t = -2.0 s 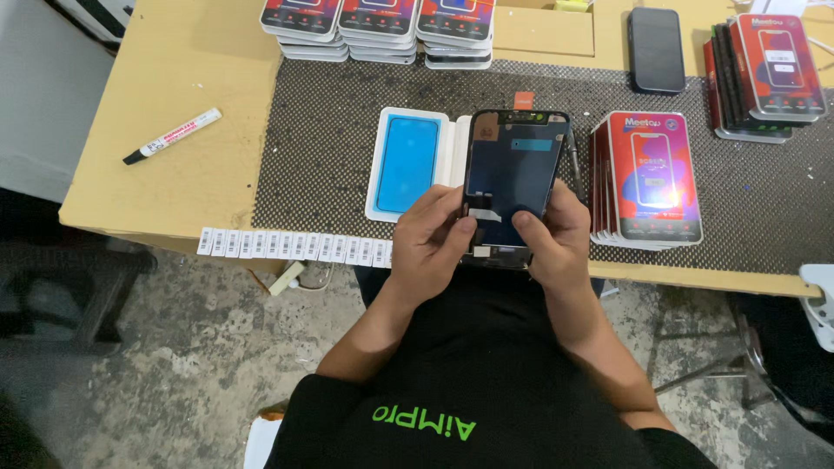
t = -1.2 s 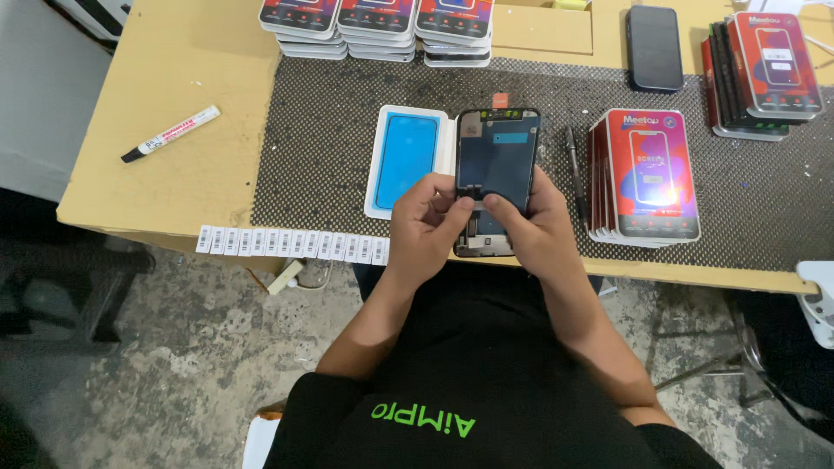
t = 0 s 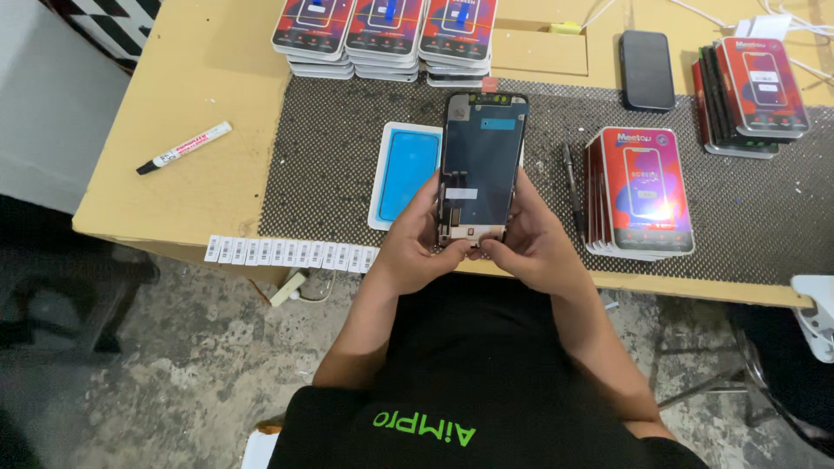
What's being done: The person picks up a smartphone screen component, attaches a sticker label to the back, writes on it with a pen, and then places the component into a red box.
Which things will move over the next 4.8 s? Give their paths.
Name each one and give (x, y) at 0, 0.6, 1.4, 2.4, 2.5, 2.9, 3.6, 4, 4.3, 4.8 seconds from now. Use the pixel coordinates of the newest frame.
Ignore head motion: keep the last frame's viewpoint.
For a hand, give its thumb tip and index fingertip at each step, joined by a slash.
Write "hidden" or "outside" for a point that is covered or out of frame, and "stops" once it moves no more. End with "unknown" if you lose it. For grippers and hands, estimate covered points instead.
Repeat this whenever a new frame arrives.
black smartphone screen with protective film: (481, 169) (475, 170) (483, 171) (475, 182) (471, 184) (486, 191) (485, 205) (488, 208) (477, 215) (478, 216)
left hand: (469, 242)/(452, 162) (458, 244)/(446, 164) (441, 232)/(455, 174) (435, 216)/(454, 176) (431, 208)/(451, 175) (448, 219)/(471, 195) (448, 217)/(474, 191) (450, 217)/(478, 200) (441, 212)/(467, 208) (438, 215)/(431, 173)
right hand: (478, 244)/(502, 154) (492, 251)/(500, 176) (501, 227)/(496, 166) (508, 224)/(490, 193) (505, 224)/(487, 192) (525, 213)/(507, 201) (519, 220)/(505, 220) (523, 209)/(507, 198) (517, 216)/(503, 207) (512, 215)/(497, 209)

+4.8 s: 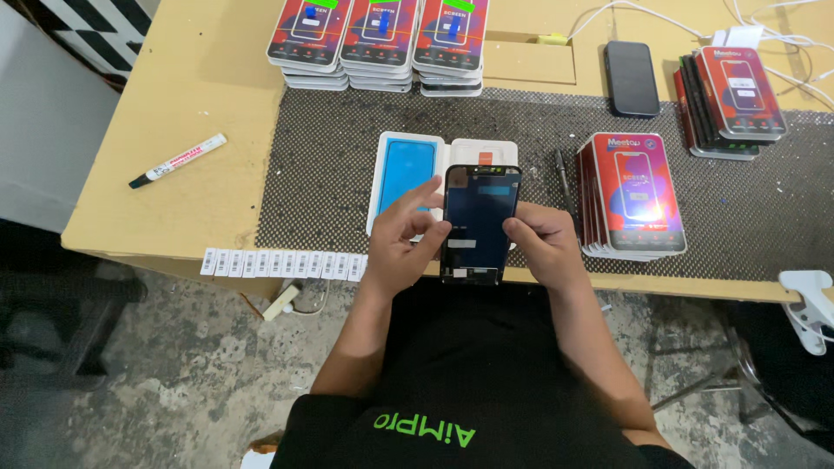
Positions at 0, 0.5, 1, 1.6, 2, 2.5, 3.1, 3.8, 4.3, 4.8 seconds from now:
black smartphone screen with protective film: (478, 223) (479, 229) (480, 234) (476, 246) (475, 243) (483, 228) (517, 188) (469, 174) (486, 187) (488, 188)
left hand: (440, 222)/(432, 181) (449, 226)/(454, 205) (447, 228)/(452, 191) (448, 244)/(460, 189) (444, 238)/(462, 194) (443, 230)/(441, 176) (457, 227)/(483, 220) (426, 203)/(430, 193) (433, 214)/(438, 200) (430, 218)/(435, 203)
right hand: (511, 221)/(496, 215) (510, 226)/(495, 221) (512, 226)/(528, 166) (503, 239)/(499, 187) (510, 234)/(494, 205) (514, 223)/(518, 184) (549, 201)/(599, 146) (546, 184)/(552, 155) (562, 184)/(568, 175) (565, 206)/(561, 201)

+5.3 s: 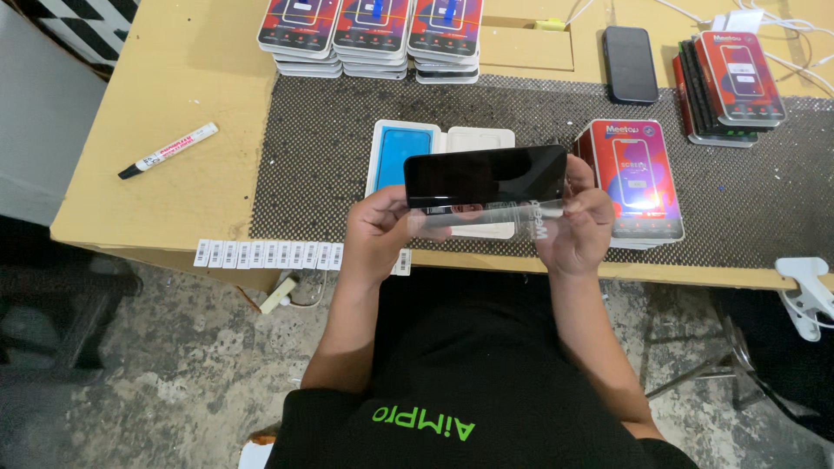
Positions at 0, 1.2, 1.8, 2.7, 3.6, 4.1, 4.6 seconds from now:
black smartphone screen with protective film: (485, 177) (483, 187) (484, 191) (482, 191) (483, 198) (476, 214) (470, 215)
left hand: (427, 214)/(430, 194) (404, 226)/(379, 172) (407, 227)/(381, 170) (409, 233)/(384, 173) (417, 230)/(396, 162) (412, 232)/(409, 174) (398, 225)/(400, 180)
right hand: (572, 208)/(571, 209) (570, 244)/(567, 241) (569, 250)/(567, 248) (574, 240)/(566, 240) (583, 209)/(579, 203) (567, 224)/(575, 196) (554, 230)/(562, 228)

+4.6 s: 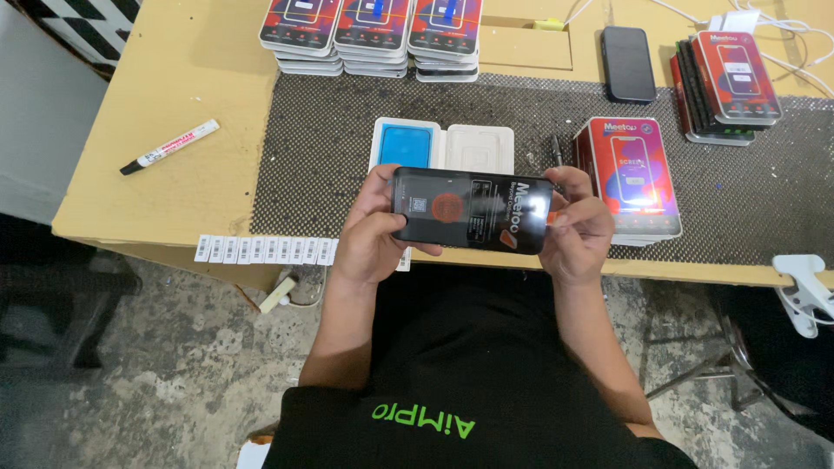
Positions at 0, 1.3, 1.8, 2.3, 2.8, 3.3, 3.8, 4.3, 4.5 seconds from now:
black smartphone screen with protective film: (472, 210) (471, 215) (471, 216) (467, 216) (467, 217) (459, 223) (456, 213) (452, 162) (469, 155)
left hand: (400, 219)/(402, 175) (408, 200)/(440, 175) (410, 200)/(438, 179) (409, 199)/(436, 176) (408, 197)/(436, 176) (409, 204)/(434, 183) (406, 200)/(427, 175) (403, 189)/(412, 149) (421, 198)/(427, 156)
right hand: (555, 225)/(562, 224) (556, 199)/(560, 203) (559, 192)/(561, 197) (550, 192)/(553, 193) (555, 194)/(557, 196) (559, 195)/(559, 197) (552, 215)/(551, 218) (533, 227)/(523, 204) (459, 285)/(442, 206)

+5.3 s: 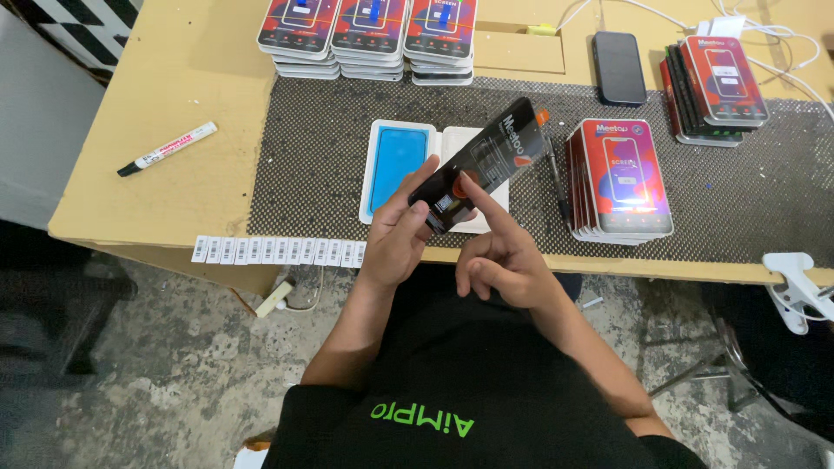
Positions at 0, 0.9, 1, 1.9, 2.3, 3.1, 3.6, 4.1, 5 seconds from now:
black smartphone screen with protective film: (476, 165) (478, 171) (480, 172) (477, 169) (446, 153) (464, 164) (478, 174) (470, 135) (484, 163)
left hand: (428, 204)/(436, 162) (435, 211)/(445, 159) (437, 212)/(447, 159) (432, 205)/(441, 159) (396, 194)/(402, 150) (406, 195)/(415, 158) (427, 198)/(441, 156) (434, 189)/(421, 146) (491, 222)/(482, 170)
right hand: (467, 268)/(465, 180) (474, 264)/(466, 178) (475, 264)/(467, 179) (486, 254)/(470, 222) (480, 222)/(488, 222) (475, 239)/(467, 216) (488, 222)/(480, 200) (481, 199)/(478, 164) (491, 198)/(490, 177)

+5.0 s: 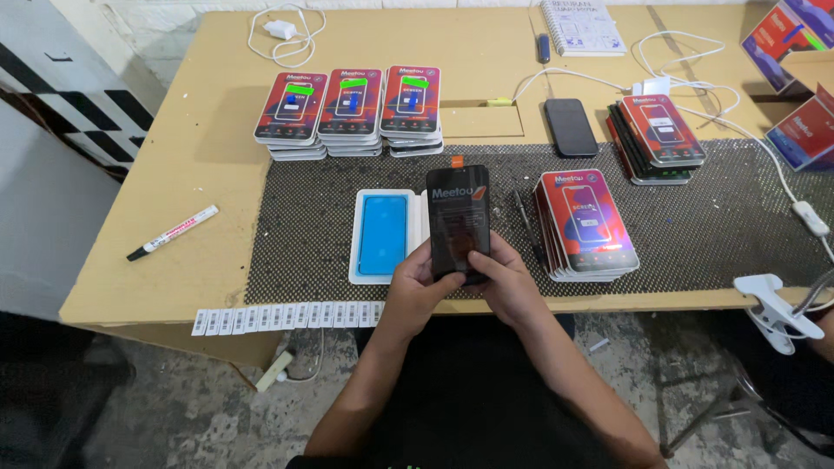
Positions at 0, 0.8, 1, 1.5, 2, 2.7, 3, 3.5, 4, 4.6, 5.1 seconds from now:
black smartphone screen with protective film: (459, 224) (451, 241) (453, 242) (459, 249) (446, 256) (455, 268) (464, 271) (464, 276) (464, 281) (466, 286) (436, 259)
left hand: (469, 277)/(456, 231) (439, 256)/(450, 242) (442, 258)/(451, 245) (444, 264)/(456, 253) (431, 270)/(446, 262) (435, 282)/(451, 274) (443, 286)/(460, 277) (443, 293)/(457, 286) (444, 292)/(455, 295) (451, 304)/(454, 312) (416, 270)/(435, 260)
right hand: (470, 254)/(467, 235) (476, 262)/(460, 244) (486, 261)/(463, 242) (472, 270)/(462, 252) (470, 262)/(450, 260) (480, 259)/(454, 252) (478, 264)/(465, 257) (492, 249)/(460, 248) (488, 254)/(471, 250) (499, 242)/(483, 263) (457, 284)/(444, 253)

